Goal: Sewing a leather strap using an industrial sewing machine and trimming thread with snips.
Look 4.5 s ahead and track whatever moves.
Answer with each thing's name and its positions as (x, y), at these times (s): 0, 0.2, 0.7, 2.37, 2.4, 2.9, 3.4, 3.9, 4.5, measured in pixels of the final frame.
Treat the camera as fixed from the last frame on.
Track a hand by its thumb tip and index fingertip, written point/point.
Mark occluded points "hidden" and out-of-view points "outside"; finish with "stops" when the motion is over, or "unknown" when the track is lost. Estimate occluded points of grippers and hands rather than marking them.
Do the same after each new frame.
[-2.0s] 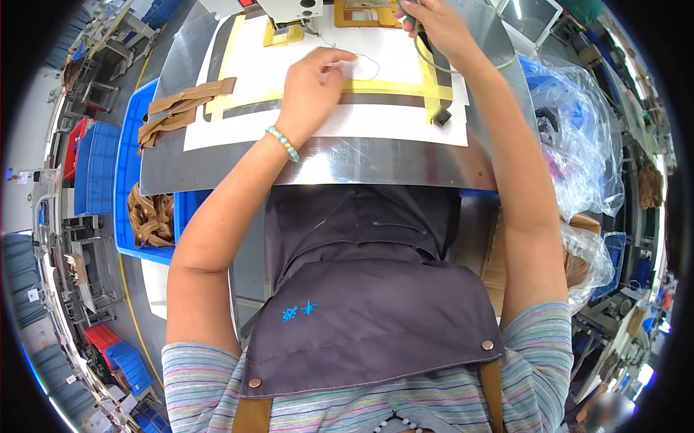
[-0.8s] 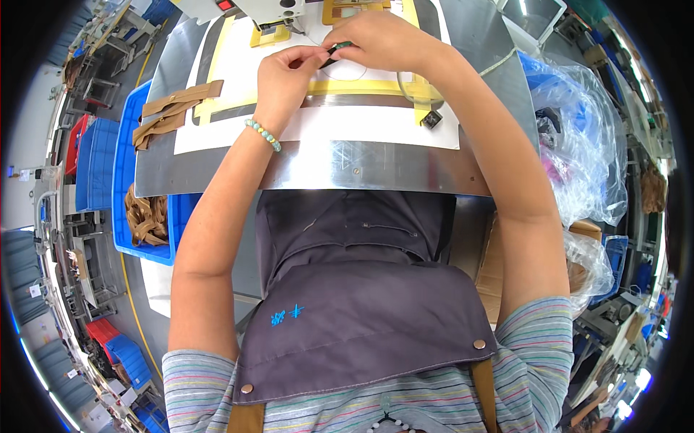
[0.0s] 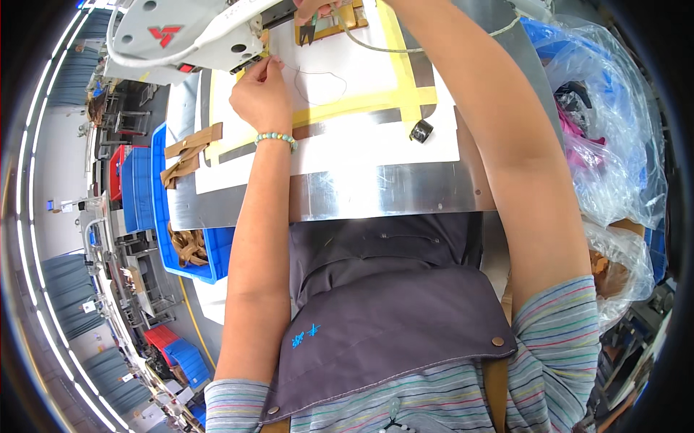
green and black thread snips on a cord: (307, 29) (285, 44) (300, 41) hidden hidden hidden hidden hidden hidden
left hand: (276, 60)/(275, 60) (272, 62)/(272, 63) (265, 60)/(265, 65) (266, 58)/(267, 62) (267, 58)/(267, 61) (270, 64)/(271, 64) (263, 77)/(262, 75) (266, 77)/(265, 72) (271, 75)/(269, 73)
right hand: (308, 24)/(317, 17) (289, 33)/(292, 18) (273, 41)/(275, 60) (279, 55)/(287, 56) (282, 55)/(287, 54) (275, 51)/(278, 40) (267, 53)/(276, 44) (269, 55)/(278, 46) (273, 55)/(280, 44)

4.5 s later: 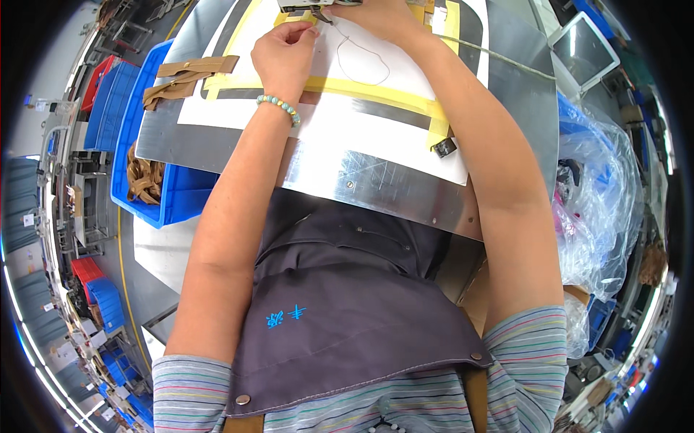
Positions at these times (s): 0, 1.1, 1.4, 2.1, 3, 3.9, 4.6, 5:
green and black thread snips on a cord: hidden (348, 1) (348, 4) (348, 2) outside (373, 7) (358, 0) (343, 3)
thin brown sewing thread: (369, 57) (369, 55) (371, 55) (369, 54) (372, 54) (382, 60) (376, 64) (356, 71)
left hand: (311, 32)/(308, 29) (315, 33)/(312, 31) (318, 33)/(314, 31) (317, 33)/(313, 31) (314, 26)/(307, 20) (338, 29)/(337, 4) (329, 23)/(331, 11) (313, 20)/(308, 5)
right hand: (328, 14)/(338, 7) (328, 10)/(335, 6) (326, 12)/(335, 2) (328, 11)/(340, 8) (340, 12)/outside (342, 18)/(351, 6) (336, 12)/outside (347, 15)/(345, 13)

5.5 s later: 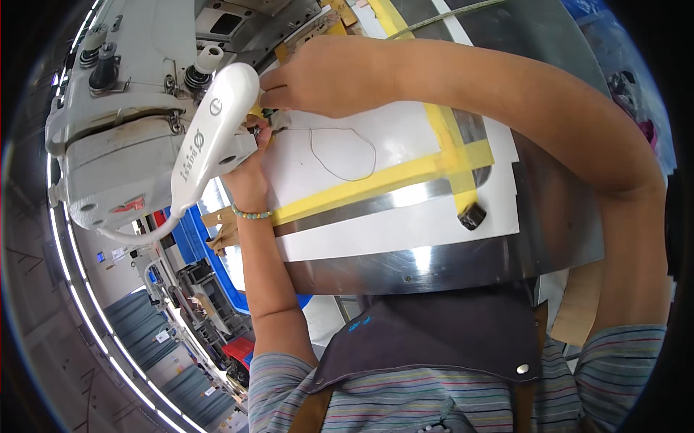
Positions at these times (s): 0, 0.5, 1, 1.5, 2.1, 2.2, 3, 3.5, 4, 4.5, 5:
green and black thread snips on a cord: (267, 114) (262, 123) (262, 122) (258, 119) (258, 124) (260, 121) (277, 103) (266, 121) stops
right hand: (296, 99)/(271, 99) (296, 103)/(280, 108) (297, 106)/(271, 110) (288, 106)/(258, 108) (295, 113)/(279, 116) (285, 112)/(274, 115) (291, 89)/(287, 80) (280, 108)/(271, 103) (276, 110)/(265, 107) (278, 111)/(269, 106) (290, 122)/(293, 114)

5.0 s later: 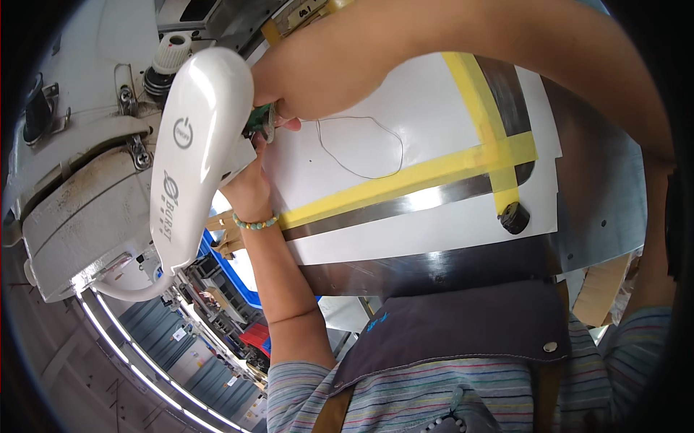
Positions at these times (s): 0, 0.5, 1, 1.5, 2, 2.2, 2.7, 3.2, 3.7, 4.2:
green and black thread snips on a cord: (261, 117) (311, 91) (324, 86) (318, 82) (320, 90) (314, 86) (321, 67) (493, 48) (589, 109) hidden
thin brown sewing thread: (367, 136) (371, 122) (373, 117) (381, 114) (387, 107) (383, 112) (385, 107) (362, 124) (343, 137) hidden
left hand: (255, 133)/(226, 116) (267, 117)/(244, 103) (284, 115)/(277, 101) (297, 109)/(285, 88) (301, 108)/(294, 94) (302, 106)/(293, 92) (301, 102)/(292, 91) (322, 170)/(319, 152) (313, 155)/(311, 144) (380, 269)/(380, 271)
right hand: (290, 113)/(292, 102) (272, 133)/(298, 135) (284, 109)/(312, 120) (284, 108)/(315, 97) (282, 106)/(320, 113) (280, 93)/(311, 103) (279, 84)/(307, 96) (509, 36)/(467, 23) (596, 122)/(566, 84) unknown

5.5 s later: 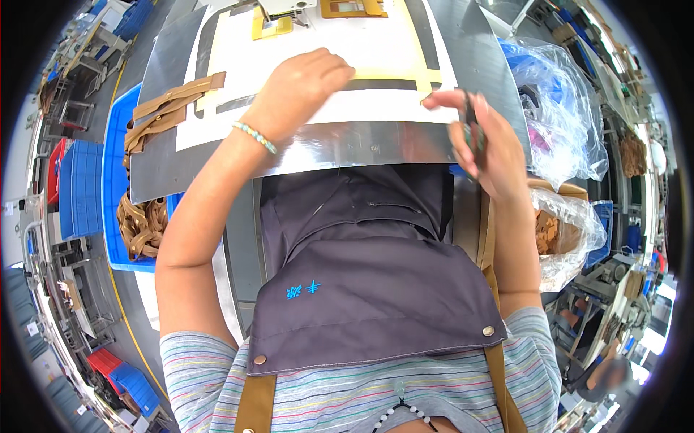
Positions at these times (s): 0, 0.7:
green and black thread snips on a cord: (471, 122) (386, 89)
right hand: (474, 104)/(435, 109) (370, 96)/(393, 96)

